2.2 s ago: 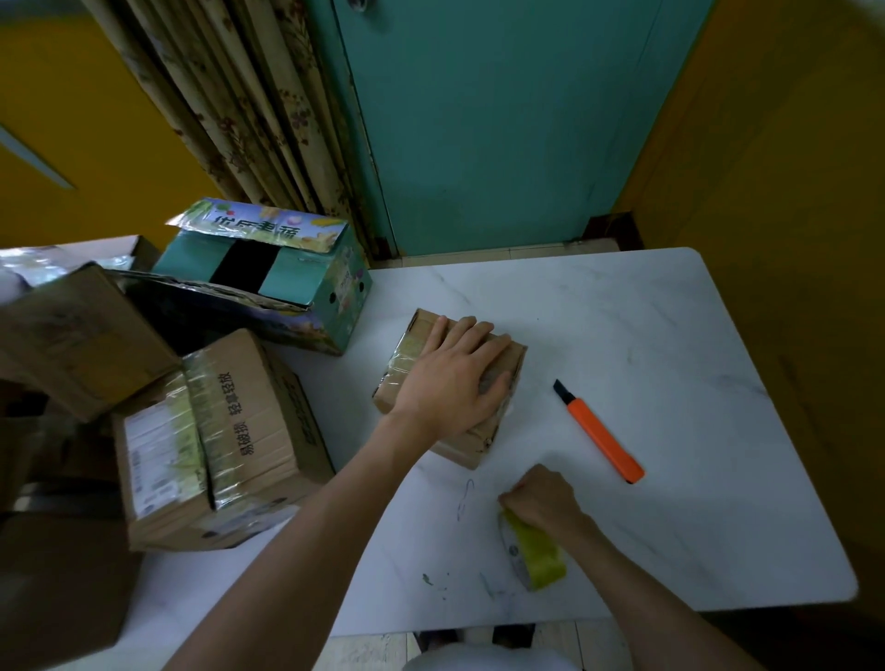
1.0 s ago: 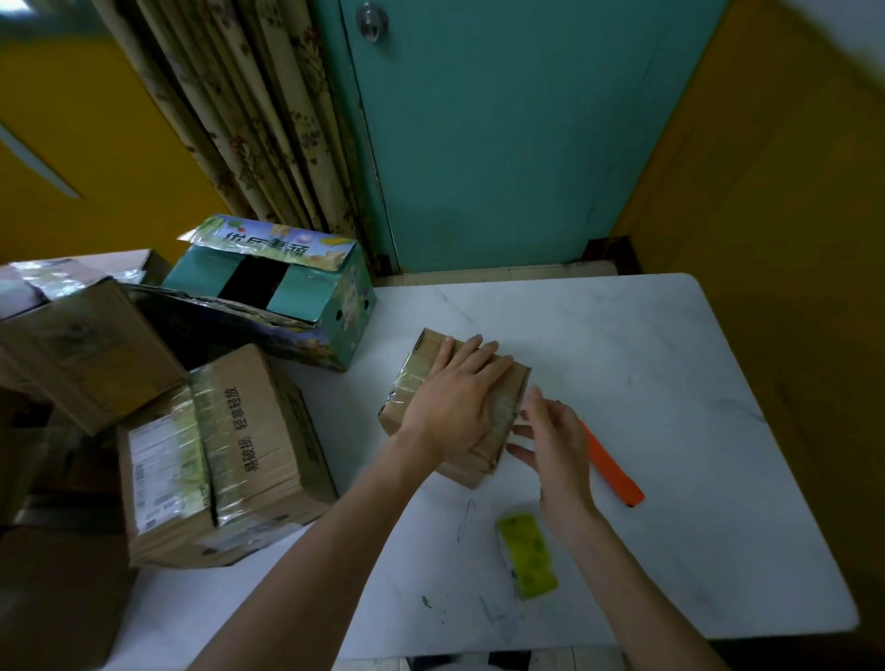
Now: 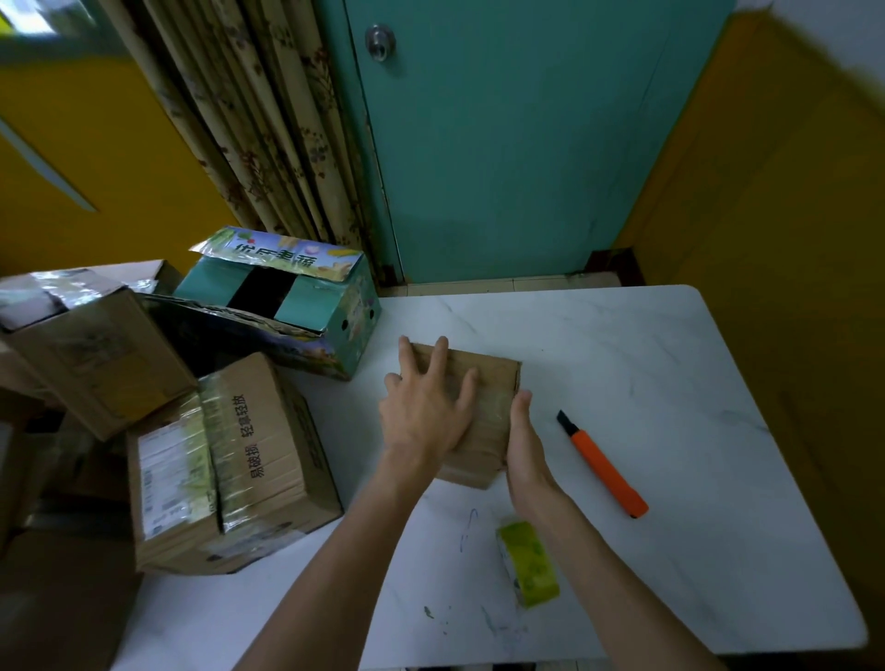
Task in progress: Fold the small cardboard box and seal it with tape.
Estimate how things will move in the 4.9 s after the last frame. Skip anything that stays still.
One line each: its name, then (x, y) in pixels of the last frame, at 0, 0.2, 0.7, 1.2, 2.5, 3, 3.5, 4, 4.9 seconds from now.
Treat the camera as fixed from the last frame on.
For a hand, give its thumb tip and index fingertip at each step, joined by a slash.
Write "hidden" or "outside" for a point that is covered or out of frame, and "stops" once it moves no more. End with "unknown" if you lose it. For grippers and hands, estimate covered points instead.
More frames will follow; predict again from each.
small brown cardboard box: (460, 414) (461, 410) (478, 410) stops
left hand: (473, 369)/(444, 338) (473, 359)/(443, 332) (397, 367)/(431, 384) (445, 373)/(393, 364) (437, 383)/(408, 384) (443, 379)/(391, 370) (412, 382)/(397, 362) (471, 415)/(398, 365) (457, 392)/(410, 407)
right hand: (522, 393)/(476, 397) (522, 379)/(473, 392) (430, 402)/(462, 369) (482, 379)/(555, 360) (506, 382)/(533, 396) (510, 378)/(550, 381) (545, 382)/(535, 399) (474, 415)/(534, 377) (491, 390)/(533, 405)

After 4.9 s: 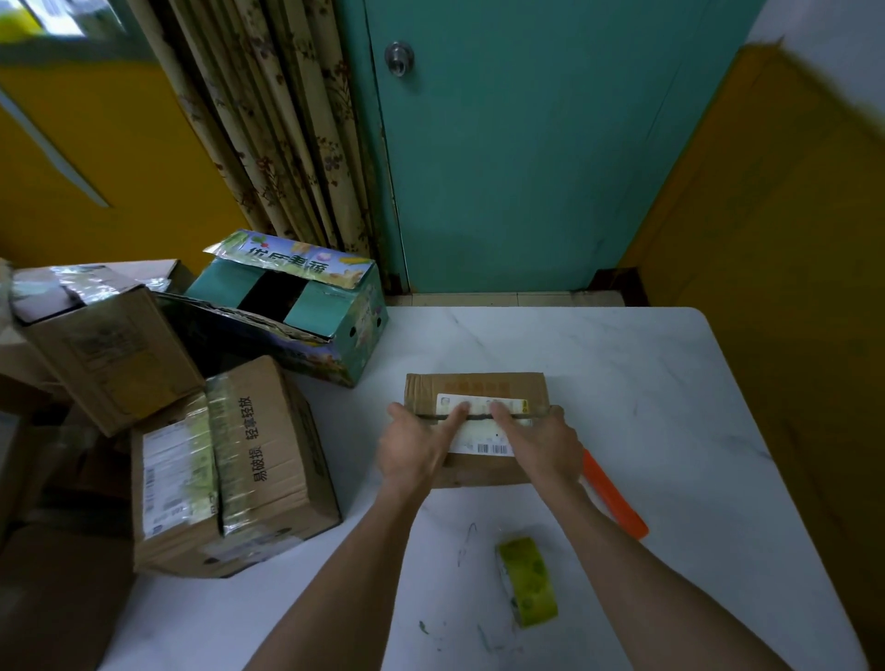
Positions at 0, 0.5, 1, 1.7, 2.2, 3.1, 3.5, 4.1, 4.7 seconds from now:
small brown cardboard box: (478, 427) (480, 428) (469, 411) (460, 415) (466, 418) (468, 419) stops
left hand: (463, 404)/(415, 417) (426, 394)/(416, 414) (395, 390)/(421, 411) (449, 378)/(424, 378) (420, 378)/(425, 387) (417, 363)/(427, 397) (469, 390)/(442, 389) (446, 382)/(438, 396) (430, 390)/(437, 389)
right hand: (496, 404)/(537, 420) (563, 404)/(531, 434) (450, 402)/(457, 392) (454, 388)/(492, 386) (519, 382)/(505, 413) (531, 362)/(516, 407) (473, 394)/(501, 393) (478, 392)/(499, 396) (523, 391)/(507, 394)

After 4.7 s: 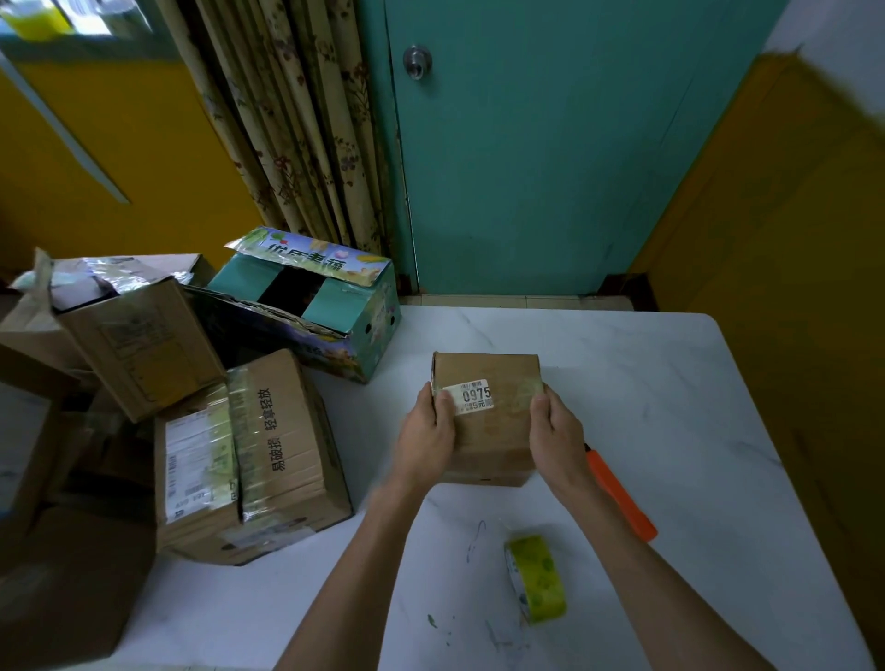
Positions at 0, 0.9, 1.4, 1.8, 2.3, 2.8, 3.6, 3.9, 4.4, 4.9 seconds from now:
small brown cardboard box: (487, 418) (499, 425) (483, 433) stops
left hand: (445, 386)/(451, 386) (412, 397)/(442, 420) (482, 423)/(417, 413) (468, 405)/(420, 421) (415, 404)/(420, 421) (474, 425)/(409, 408) (474, 443)/(419, 433) (428, 435)/(421, 433) (485, 424)/(399, 412) (418, 406)/(417, 423)
right hand: (536, 390)/(520, 392) (459, 418)/(472, 387) (484, 428)/(572, 403) (491, 409)/(558, 413) (560, 398)/(559, 419) (505, 423)/(540, 420) (502, 445)/(540, 433) (559, 432)/(547, 465) (487, 427)/(544, 423) (564, 418)/(560, 453)

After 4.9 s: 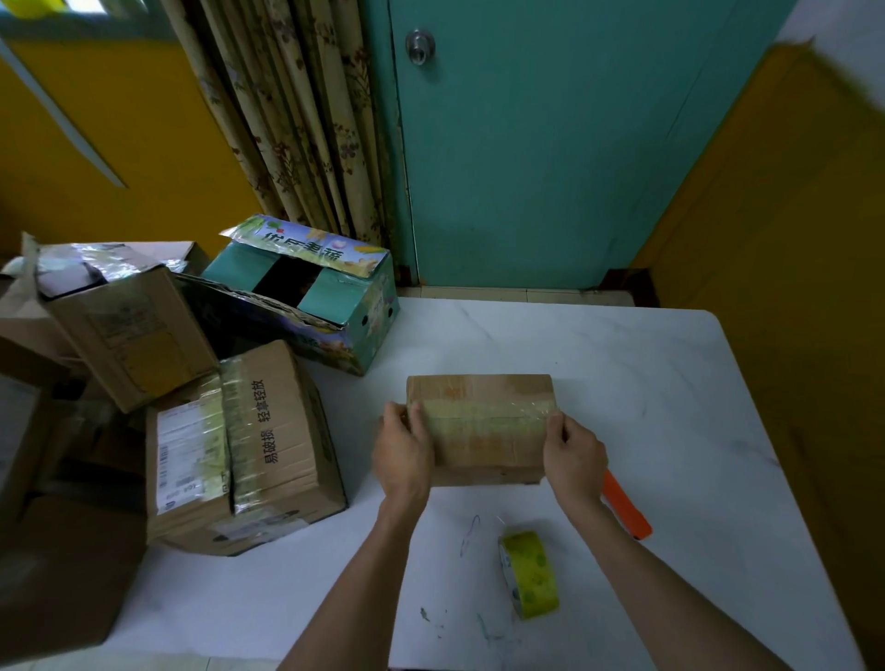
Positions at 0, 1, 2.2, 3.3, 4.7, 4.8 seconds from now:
small brown cardboard box: (481, 429) (488, 410) (473, 416) stops
left hand: (414, 400)/(413, 417) (416, 393)/(427, 414) (442, 385)/(433, 384) (441, 372)/(424, 392) (419, 366)/(429, 393) (432, 367)/(435, 388)
right hand: (562, 414)/(556, 450) (561, 387)/(533, 401) (523, 391)/(512, 426) (480, 391)/(496, 400) (521, 386)/(512, 423) (483, 393)/(497, 396)

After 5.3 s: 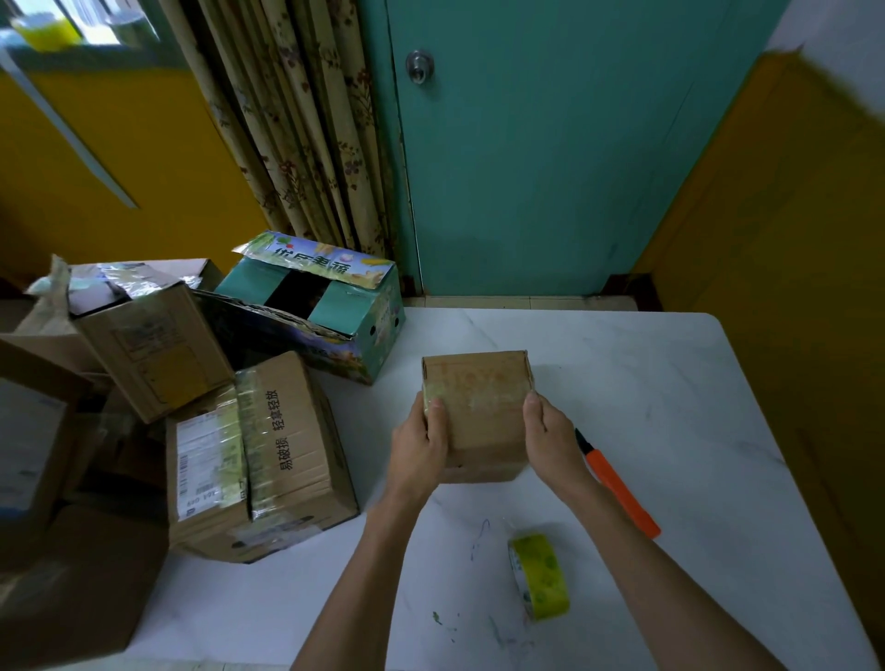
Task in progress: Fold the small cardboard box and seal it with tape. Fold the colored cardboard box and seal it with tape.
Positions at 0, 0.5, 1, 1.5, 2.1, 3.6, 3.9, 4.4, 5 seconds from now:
small brown cardboard box: (478, 415) (479, 416) (483, 428) (515, 403) (707, 316) (670, 310) stops
left hand: (438, 396)/(445, 390) (447, 379)/(436, 402) (403, 418)/(427, 430) (464, 398)/(459, 384) (680, 293)/(636, 283) (443, 473)/(448, 462) (351, 491)/(358, 483) (326, 410)/(328, 394) (331, 321)/(326, 333)
right hand: (532, 392)/(523, 426) (538, 374)/(526, 426) (513, 424)/(550, 404) (571, 405)/(566, 408) (762, 302)/(755, 309) (501, 437)/(492, 431) (398, 428)/(387, 419) (341, 341)/(355, 359) (356, 261)/(382, 242)

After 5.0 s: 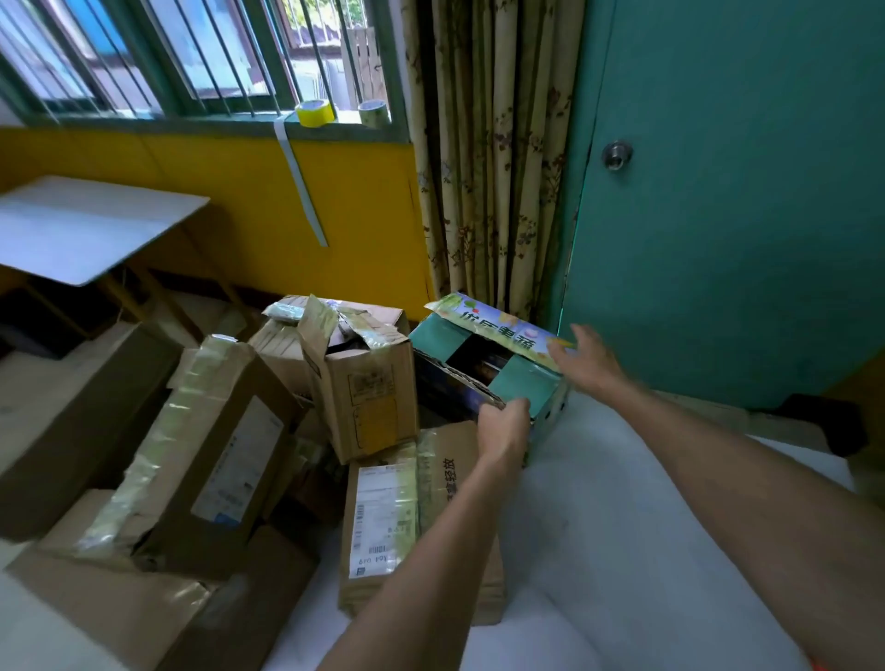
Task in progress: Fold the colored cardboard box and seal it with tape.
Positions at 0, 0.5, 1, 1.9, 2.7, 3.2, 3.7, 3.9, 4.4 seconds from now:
teal printed cardboard box: (487, 371) (508, 367) (607, 445) (614, 487) (654, 545) (647, 544) stops
left hand: (524, 402)/(514, 412) (542, 407)/(541, 414) (577, 475)/(596, 474) (538, 502)/(558, 493) (622, 501)/(605, 459) (658, 520)/(617, 455) (674, 530)/(657, 476) (673, 528)/(657, 474) (620, 502)/(587, 452)
right hand: (552, 341)/(576, 325) (563, 368)/(575, 359) (664, 510)/(679, 499) (688, 448)/(720, 428) (824, 549)/(841, 553) (712, 527)/(727, 480) (685, 525)/(688, 469) (689, 520)/(689, 469) (741, 513)/(787, 488)

